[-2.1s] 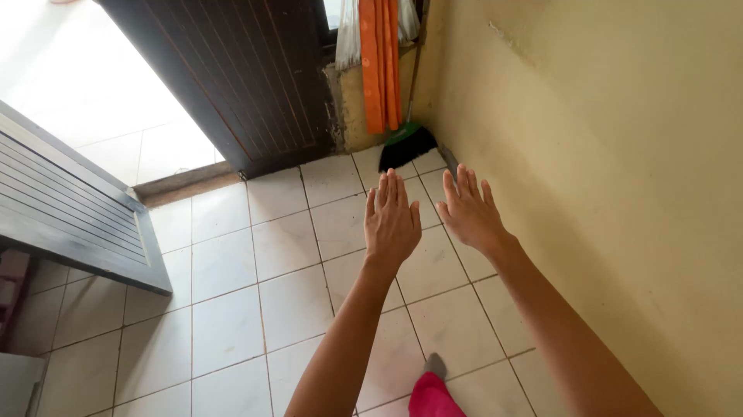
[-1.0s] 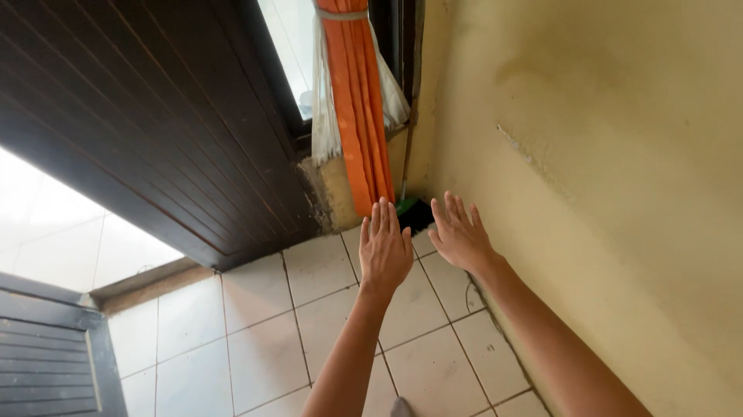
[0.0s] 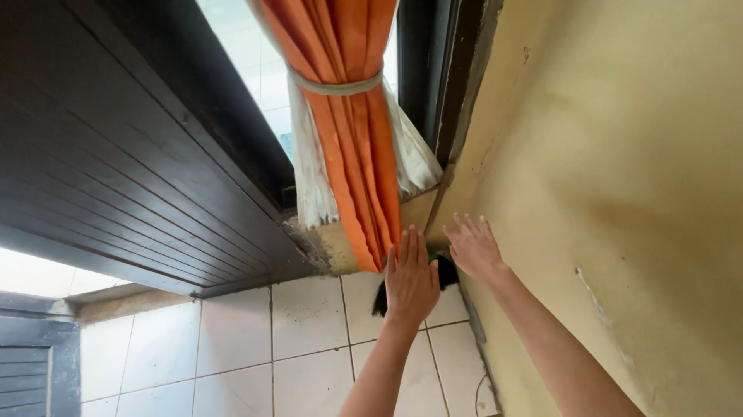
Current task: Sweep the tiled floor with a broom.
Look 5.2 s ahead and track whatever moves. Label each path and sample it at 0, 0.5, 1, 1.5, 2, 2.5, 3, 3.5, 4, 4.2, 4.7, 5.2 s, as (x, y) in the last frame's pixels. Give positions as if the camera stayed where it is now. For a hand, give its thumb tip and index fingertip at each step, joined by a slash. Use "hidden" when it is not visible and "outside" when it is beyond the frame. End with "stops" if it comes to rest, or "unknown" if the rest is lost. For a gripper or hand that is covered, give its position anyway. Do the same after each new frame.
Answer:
broom with green head, black bristles and wooden handle: (431, 222) (431, 222) (431, 235) (442, 279) (442, 292) (359, 325) (264, 350) (250, 351) (255, 356) (259, 354) (346, 342) (323, 347)
left hand: (435, 261)/(417, 232) (441, 232)/(425, 209) (435, 234)/(418, 212) (421, 257)/(402, 233) (376, 307)/(357, 281) (248, 382)/(227, 356) (159, 411)/(135, 392) (121, 386)/(98, 375) (136, 368)/(120, 355) (145, 360)/(131, 346) (177, 338)/(170, 319) (217, 332)/(214, 308)
right hand: (454, 245)/(447, 226) (453, 188)/(443, 173) (450, 193)/(446, 193) (463, 279)/(465, 279) (453, 305)/(457, 306) (363, 368)/(368, 366) (247, 408)/(252, 409) (214, 377)/(218, 378) (211, 380)/(216, 381) (218, 370)/(223, 371) (303, 367)/(307, 369) (293, 383)/(296, 382)

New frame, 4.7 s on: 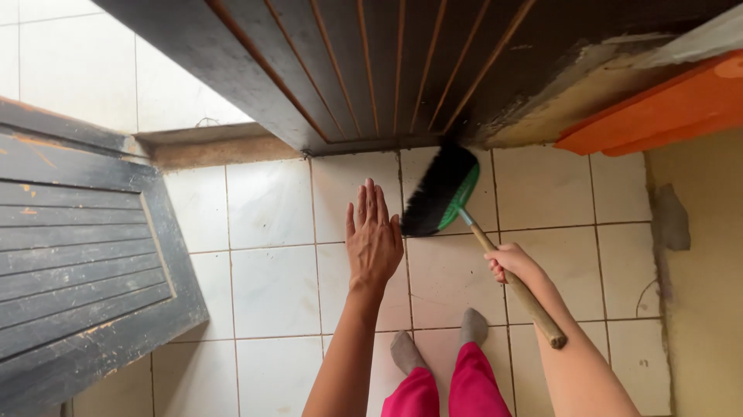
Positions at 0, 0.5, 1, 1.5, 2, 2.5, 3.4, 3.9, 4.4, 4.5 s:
broom with green head, black bristles and wooden handle: (470, 222) (460, 226) (555, 219) (585, 212) (627, 201) (643, 234) (514, 273) (616, 354) (608, 245) (614, 262)
left hand: (393, 216)/(374, 186) (454, 213)/(446, 179) (535, 215)/(529, 177) (598, 215)/(595, 178) (660, 207)/(662, 170) (695, 216)/(703, 178) (626, 254)/(641, 220) (628, 260)/(641, 223) (662, 269)/(681, 235) (665, 274)/(687, 242)
right hand: (485, 254)/(493, 258) (478, 272)/(480, 271) (543, 261)/(550, 265) (559, 245)/(562, 249) (596, 238)/(598, 240) (626, 273)/(632, 281) (499, 289)/(504, 294) (582, 390)/(583, 389) (581, 278)/(577, 278) (585, 292)/(582, 295)

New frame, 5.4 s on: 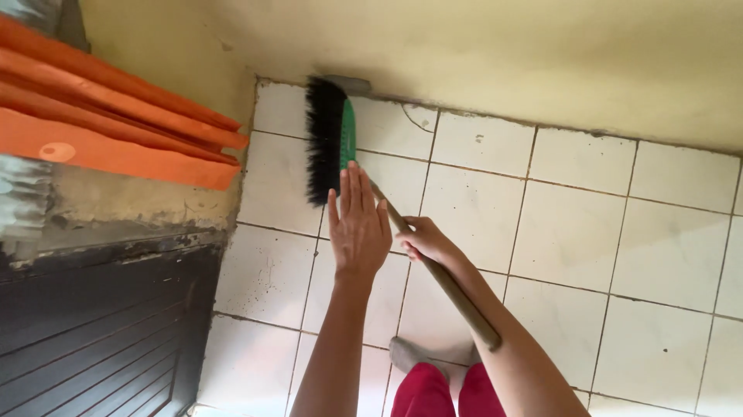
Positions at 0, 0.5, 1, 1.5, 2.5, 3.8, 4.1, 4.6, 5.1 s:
broom with green head, black bristles and wooden handle: (376, 191) (491, 192) (488, 214) (550, 212) (488, 246) (558, 176) (470, 177) (371, 222) (343, 291)
left hand: (381, 201)/(358, 168) (433, 199)/(416, 165) (496, 192)/(484, 157) (512, 207)/(500, 170) (504, 217)/(491, 181) (475, 223)/(452, 193) (425, 246)/(395, 222) (334, 308)/(297, 295) (271, 411)/(234, 409)
right hand: (397, 238)/(397, 237) (502, 234)/(508, 234) (504, 283)/(499, 269) (555, 255)/(554, 256) (504, 298)/(501, 299) (578, 258)/(586, 223) (488, 245)/(495, 214) (427, 266)/(416, 240) (386, 321)/(381, 297)

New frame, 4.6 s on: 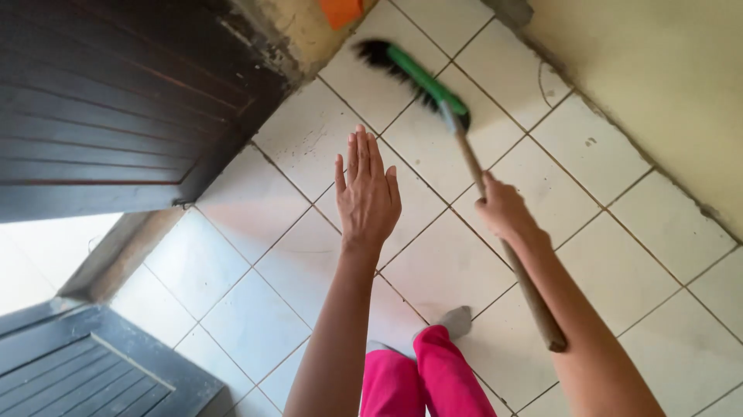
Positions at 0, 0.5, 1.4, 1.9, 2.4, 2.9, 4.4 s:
broom with green head, black bristles and wooden handle: (457, 131) (379, 186) (272, 260) (214, 249) (135, 325) (118, 303) (94, 314)
left hand: (391, 168)/(366, 134) (276, 222)/(247, 198) (170, 339)/(139, 330) (136, 398)/(104, 399) outside (73, 414)/outside outside
right hand: (480, 203)/(484, 176) (399, 234)/(407, 213) (315, 286)/(310, 266) (266, 275)/(254, 252) (191, 330)/(178, 318) (167, 303)/(154, 290) (142, 327)/(133, 309)

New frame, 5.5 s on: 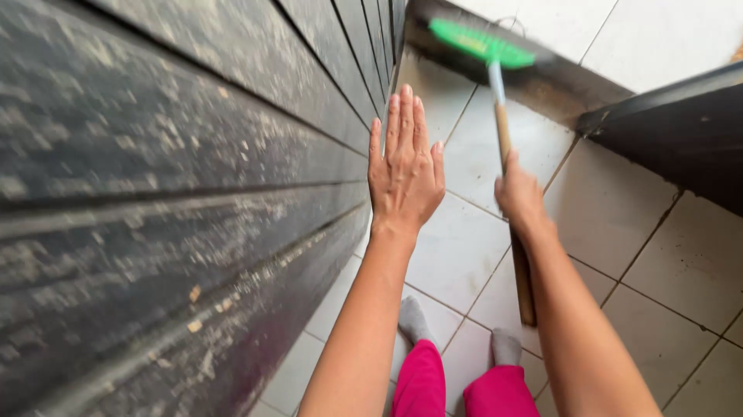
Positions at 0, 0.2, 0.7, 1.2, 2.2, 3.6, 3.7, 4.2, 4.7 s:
broom with green head, black bristles and wooden handle: (499, 102) (493, 109) (523, 116) (475, 276) (436, 406) (599, 197) (598, 177) (484, 360) (439, 337)
left hand: (437, 145)/(413, 97) (436, 168)/(409, 126) (455, 223)/(414, 191) (455, 319)/(413, 293) outside (519, 339)/(478, 315) (518, 341)/(477, 317) (498, 366)/(453, 349) outside
right hand: (500, 180)/(515, 149) (506, 173)/(508, 154) (549, 183)/(555, 157) (520, 326)/(510, 299) outside (639, 263)/(647, 248) (622, 243)/(635, 226) (535, 396)/(521, 382) (494, 375)/(485, 354)

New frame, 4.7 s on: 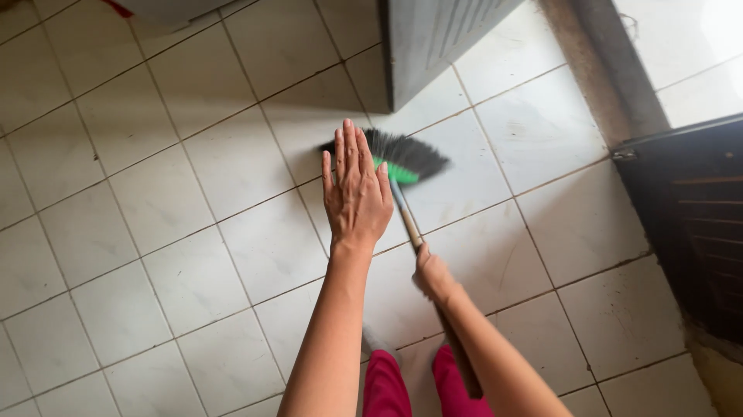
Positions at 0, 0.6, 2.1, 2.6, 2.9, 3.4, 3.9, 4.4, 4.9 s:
broom with green head, black bristles and wooden handle: (403, 208) (299, 160) (269, 148) (372, 8) (329, 86) outside outside outside outside
left hand: (382, 164)/(354, 127) (231, 165)/(196, 131) (170, 77)/(137, 51) (162, 14)/outside outside outside outside outside outside
right hand: (425, 263)/(427, 246) (339, 220)/(332, 204) (299, 185)/(303, 178) (386, 70)/(391, 67) (362, 159)/(362, 139) (343, 48)/(347, 38) (342, 60)/(351, 51) outside outside

